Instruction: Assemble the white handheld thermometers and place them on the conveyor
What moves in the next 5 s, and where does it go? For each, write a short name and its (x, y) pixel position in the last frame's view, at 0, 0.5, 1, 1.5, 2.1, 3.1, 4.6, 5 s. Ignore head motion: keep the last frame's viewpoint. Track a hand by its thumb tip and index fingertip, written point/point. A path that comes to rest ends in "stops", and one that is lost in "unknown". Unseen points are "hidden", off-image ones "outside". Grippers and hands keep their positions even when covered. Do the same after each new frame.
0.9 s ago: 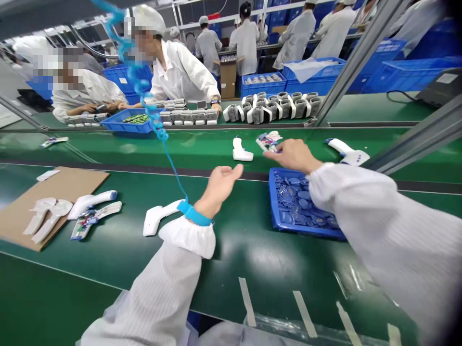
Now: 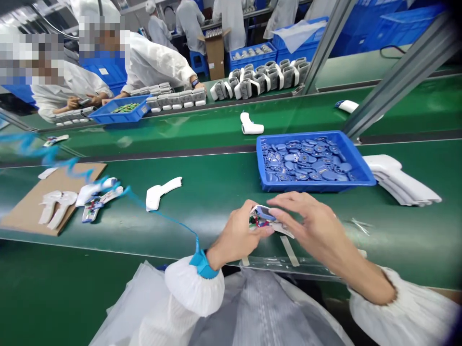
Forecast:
white thermometer body with electronics: (269, 219) (266, 209) (278, 221) (258, 214) (263, 211) (269, 210) (255, 187) (250, 192)
white thermometer half shell: (386, 167) (386, 167) (339, 189) (293, 211) (264, 220) (262, 214) (252, 189) (247, 193)
small blue oval cap: hidden hidden hidden hidden hidden hidden (270, 180) (260, 176)
left hand: (274, 230)/(265, 218) (256, 202)/(256, 202) (276, 220)/(266, 214) (268, 201)/(267, 208) (280, 232)/(269, 208) (275, 223)/(264, 215) (258, 193)/(256, 183) (256, 193)/(253, 179)
right hand: (277, 208)/(272, 209) (330, 214)/(337, 218) unknown

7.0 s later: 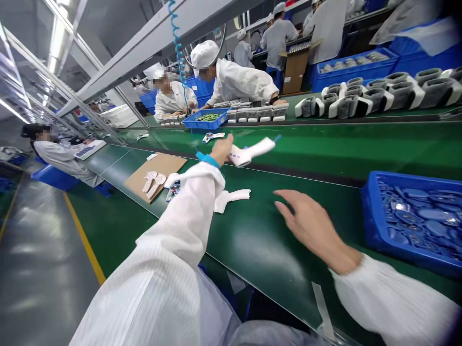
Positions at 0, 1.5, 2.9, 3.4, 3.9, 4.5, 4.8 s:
white thermometer body with electronics: (251, 152) (429, 171) stops
white thermometer body with electronics: (213, 136) (234, 138) outside outside (439, 317) (414, 345) (433, 340)
white thermometer half shell: outside outside outside outside outside outside (440, 345)
white thermometer half shell: (230, 198) (292, 216) (295, 222) stops
left hand: (237, 139)/(233, 147) (226, 139)/(223, 140) outside/(430, 312) outside/(449, 320) outside/(447, 314) outside outside/(411, 332)
right hand: (281, 203)/(278, 195) (317, 236)/(313, 229) outside outside unknown

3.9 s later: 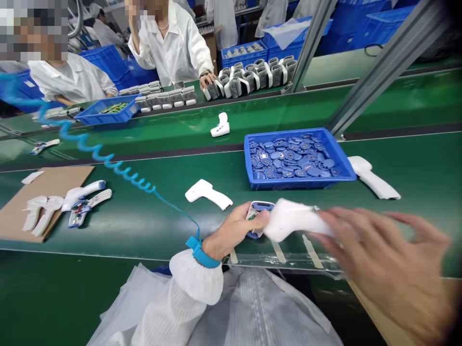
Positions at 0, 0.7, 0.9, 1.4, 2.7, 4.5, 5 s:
white thermometer body with electronics: (260, 217) (248, 243) (250, 236) (229, 231) (220, 206) (104, 131) (104, 131)
white thermometer body with electronics: (87, 207) (87, 207) (87, 207) (87, 207) (87, 207) hidden (116, 203)
white thermometer half shell: (329, 191) (250, 244) (254, 235) (226, 237) (234, 206) hidden hidden
white thermometer half shell: (206, 192) (206, 192) (206, 192) (206, 192) (206, 192) (216, 181) (221, 180)
left hand: (274, 212)/(274, 213) (269, 246)/(270, 239) (274, 242)/(264, 232) (229, 237)/(229, 227) (244, 210)/(243, 209) unknown

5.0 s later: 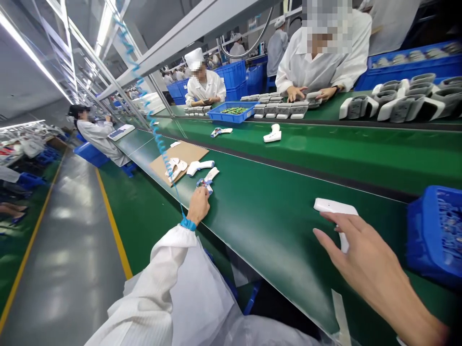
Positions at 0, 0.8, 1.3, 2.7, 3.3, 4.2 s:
white thermometer body with electronics: (207, 181) (441, 311) outside hidden hidden hidden
left hand: (207, 195)/(209, 197) (381, 304)/(347, 251) (425, 332)/(428, 288) outside/(451, 327) outside/(455, 332) outside/(450, 331)
right hand: (319, 229)/(322, 216) (384, 309)/(368, 294) (423, 345)/(398, 331) outside/(448, 335) outside outside

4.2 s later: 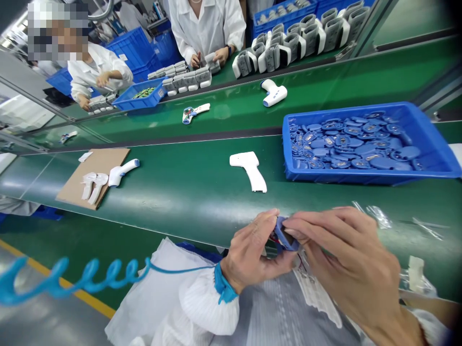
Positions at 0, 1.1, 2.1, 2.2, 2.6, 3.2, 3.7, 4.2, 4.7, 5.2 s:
white thermometer body with electronics: (296, 252) (249, 212) (258, 208) (258, 209) (283, 200) (316, 203) (241, 199) (211, 201) (254, 205) (268, 228)
white thermometer body with electronics: (195, 112) (195, 112) (195, 112) (195, 112) (195, 112) (227, 112) (192, 171) stops
white thermometer half shell: (250, 168) (250, 168) (250, 168) (250, 168) (250, 168) (250, 168) (250, 168) (265, 184) (256, 214) (269, 230)
left hand: (300, 254)/(280, 218) (242, 209)/(231, 186) (261, 218)/(249, 190) (261, 218)/(253, 191) (273, 165)/(272, 136) (217, 123)/(207, 118) (231, 200)/(228, 197) (203, 198)/(210, 201) (259, 218)/(256, 209) (278, 229)/(281, 218)
right hand: (302, 226)/(289, 225) (299, 219)/(296, 202) (265, 225)/(250, 206) (266, 227)/(254, 204) (290, 199)/(275, 209) (326, 212)/(316, 224) (253, 184)/(249, 202) (265, 192)/(280, 187) (263, 221)/(265, 201) (255, 187)/(271, 213)

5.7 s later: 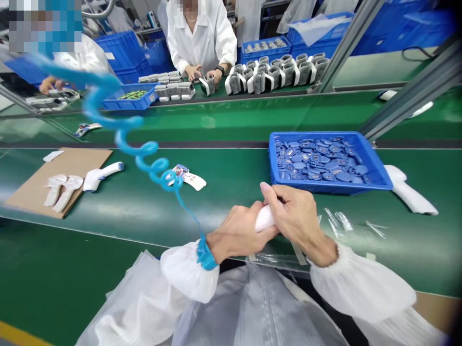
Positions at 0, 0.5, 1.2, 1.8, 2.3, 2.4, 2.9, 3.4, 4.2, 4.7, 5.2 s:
white thermometer body with electronics: (266, 217) (249, 187) (282, 182) (281, 182) (270, 205) (267, 212) (253, 213) (246, 199) (244, 202) (187, 105) (187, 105)
white thermometer body with electronics: (88, 128) (88, 128) (88, 128) (88, 128) (88, 128) (88, 128) (88, 128) (88, 128) (88, 128) (145, 130) (175, 131)
white thermometer half shell: (266, 219) (249, 190) (280, 186) (277, 185) (270, 209) hidden hidden hidden hidden hidden hidden
small blue oval cap: hidden (281, 152) (301, 172) (291, 176) (293, 219) (293, 225) hidden hidden (276, 214) hidden hidden
left hand: (277, 227)/(264, 218) (239, 196)/(242, 191) (290, 191)/(285, 182) (280, 191)/(275, 177) (262, 191)/(253, 203) (257, 188)/(248, 207) (244, 181)/(235, 203) (228, 160)/(234, 186) (242, 203)/(236, 194) unknown
right hand: (269, 181)/(274, 207) (282, 154)/(278, 156) (305, 167)/(291, 166) (292, 182)/(288, 178) (275, 209)/(272, 205) (268, 219)/(263, 211) (251, 221)/(247, 226) (257, 212)/(259, 215) (256, 213)/(253, 205) unknown

